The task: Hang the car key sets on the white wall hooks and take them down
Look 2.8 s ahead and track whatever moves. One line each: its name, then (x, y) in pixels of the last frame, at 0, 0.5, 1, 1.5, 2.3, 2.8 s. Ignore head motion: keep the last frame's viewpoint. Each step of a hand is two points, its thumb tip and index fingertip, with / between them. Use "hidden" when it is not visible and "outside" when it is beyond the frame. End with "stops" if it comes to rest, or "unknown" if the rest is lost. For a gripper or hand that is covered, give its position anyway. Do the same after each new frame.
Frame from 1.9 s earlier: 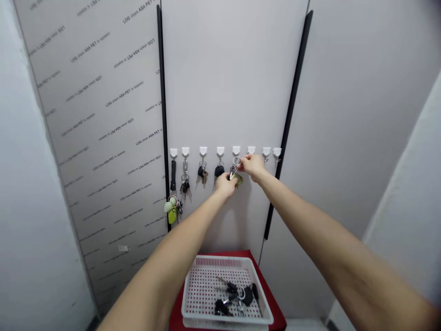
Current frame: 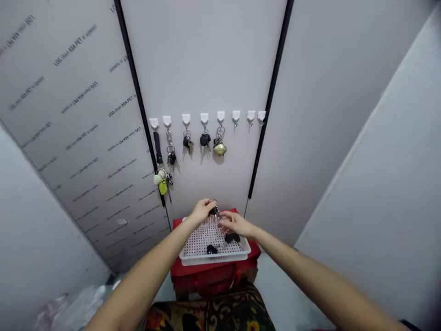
black keys on silver carabiner: (214, 211) (231, 171) (233, 133) (235, 147) stops
keys with rounded black fobs: (232, 237) (232, 237) (232, 237) (232, 237) (234, 204) (254, 130)
left hand: (217, 203)/(215, 208) (232, 171)/(232, 173) (237, 139)/(232, 135) (234, 166)/(232, 156) (234, 211)/(235, 201) (250, 143)/(250, 132)
right hand: (219, 220)/(217, 217) (238, 157)/(237, 156) (240, 122)/(237, 123) (241, 170)/(236, 166) (237, 197)/(234, 201) (257, 124)/(255, 126)

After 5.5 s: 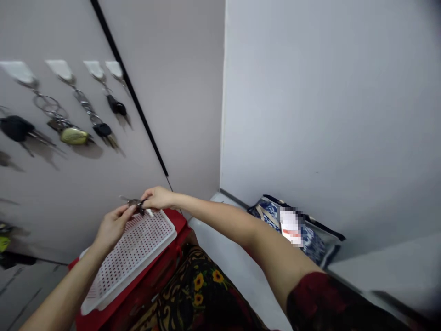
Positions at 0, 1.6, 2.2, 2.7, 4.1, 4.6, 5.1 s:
key set with lime fob and black strap: (7, 243) (7, 243) (7, 243) outside (119, 242) (125, 252) (125, 252)
small bunch of black and brass keys: outside outside outside outside (103, 230) (122, 248) (122, 248)
dark key bunch on ring: (136, 205) (129, 97) stops
left hand: (138, 205)/(139, 208) (83, 165)/(83, 161) unknown
right hand: (143, 208)/(141, 207) (129, 87)/(128, 88) unknown

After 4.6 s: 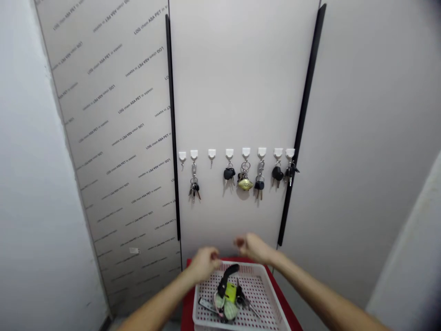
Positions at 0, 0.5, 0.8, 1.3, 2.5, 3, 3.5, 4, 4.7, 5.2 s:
black keys on metal clasp: (194, 185) (194, 180) (190, 171) (212, 212) (244, 284) (244, 284) (244, 284) (244, 284) hidden hidden
keys with wide black heads: (229, 174) (230, 172) (232, 154) (241, 244) (254, 292) stops
key set with gold charm: (245, 182) (245, 182) (245, 182) (245, 182) (247, 181) (251, 181) (252, 173) (258, 204) (234, 281) (233, 281)
black keys on silver carabiner: (260, 183) (260, 183) (260, 183) (260, 183) (261, 180) (272, 170) (259, 263) (264, 310) hidden hidden
keys with rounded black fobs: (277, 174) (277, 174) (277, 174) (277, 174) (277, 174) (277, 174) (277, 174) (277, 174) (280, 172) (290, 168)
left hand: (217, 258)/(219, 253) (198, 181)/(198, 183) (187, 163)/(190, 161) (213, 199)/(218, 197) (244, 190)/(237, 185) (247, 167)/(246, 169) (248, 156)/(246, 157) (249, 184)/(248, 188) (230, 262)/(231, 271) (222, 275)/(223, 281)
right hand: (240, 248)/(235, 247) (229, 174)/(235, 168) (231, 156)/(235, 150) (243, 249)/(239, 240) (262, 174)/(263, 175) (273, 163)/(271, 167) (262, 260)/(260, 265) (268, 243)/(264, 238) (279, 175)/(289, 167) (289, 172)/(288, 167)

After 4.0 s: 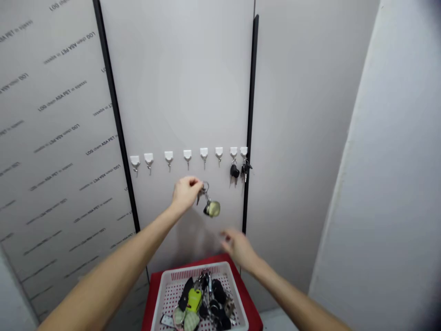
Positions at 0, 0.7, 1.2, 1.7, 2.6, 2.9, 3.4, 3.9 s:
key set with gold charm: (210, 205) (199, 288) stops
keys with rounded black fobs: (234, 171) (236, 169) (243, 165) (244, 157) (245, 150) (238, 144) (208, 245) (202, 302)
dark key bunch on ring: (245, 168) (245, 168) (244, 166) (243, 164) (246, 159) (242, 152) (204, 250) hidden
left hand: (201, 185)/(202, 189) (188, 269)/(189, 279) (181, 286)/(183, 292) (182, 291)/(186, 295) (184, 291)/(189, 293) (182, 291)/(188, 294) (179, 293)/(182, 295) (175, 274)/(177, 286)
right hand: (225, 241)/(222, 236) (233, 172)/(241, 164) (240, 169)/(240, 164) (243, 159)/(242, 158) (241, 154)/(244, 153) (236, 146)/(239, 147) (213, 246)/(207, 245) (199, 303)/(197, 301)

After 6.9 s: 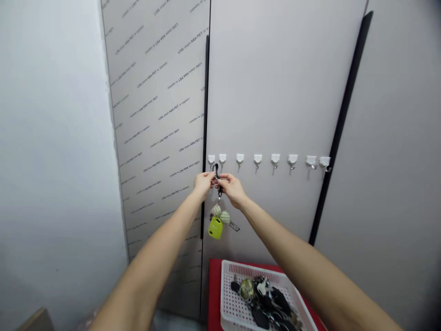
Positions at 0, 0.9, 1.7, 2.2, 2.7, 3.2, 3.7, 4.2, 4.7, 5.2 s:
key set with gold charm: (247, 289) (247, 289) (249, 290) (254, 277) (253, 267) (252, 259) (231, 194) (224, 182) (221, 184) (221, 184)
left hand: (216, 173)/(217, 178) (213, 195)/(214, 192) (239, 287)/(241, 281) (257, 295)/(255, 276) (252, 275)/(252, 275) (243, 256)/(243, 247) (228, 185)/(229, 184) (222, 175)/(222, 171) (231, 228)/(234, 223) (257, 315)/(260, 310)
right hand: (217, 181)/(219, 177) (240, 243)/(236, 242) (252, 289)/(246, 283) (258, 259)/(254, 248) (263, 250)/(262, 242) (256, 245)/(253, 238) (235, 180)/(231, 178) (226, 166)/(221, 166) (252, 248)/(247, 248) (267, 278)/(265, 273)

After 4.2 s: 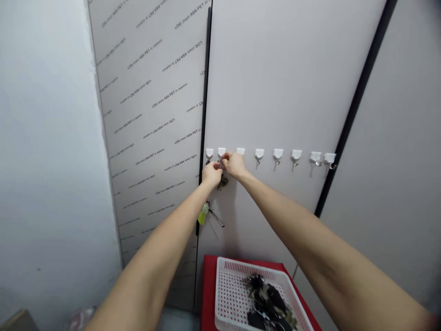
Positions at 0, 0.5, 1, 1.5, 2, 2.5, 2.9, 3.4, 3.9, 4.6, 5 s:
black keys on metal clasp: hidden hidden hidden (253, 288) (247, 271) (247, 264) (235, 252) (249, 243) (242, 187) (240, 188) (236, 187)
left hand: (220, 171)/(221, 166) (229, 227)/(231, 221) (252, 317)/(256, 311) (245, 295)/(244, 276) (256, 286)/(255, 277) (250, 268)/(245, 259) (243, 255)/(240, 253) (244, 238)/(246, 235) (245, 177)/(247, 184) (237, 187)/(238, 184) (238, 241)/(242, 238)
right hand: (225, 161)/(220, 160) (250, 248)/(244, 247) (264, 278)/(262, 272) (259, 276)/(251, 268) (254, 262)/(250, 253) (255, 255)/(253, 249) (245, 262)/(242, 250) (249, 233)/(253, 243) (240, 171)/(241, 178) (243, 184)/(244, 188) (258, 300)/(250, 287)

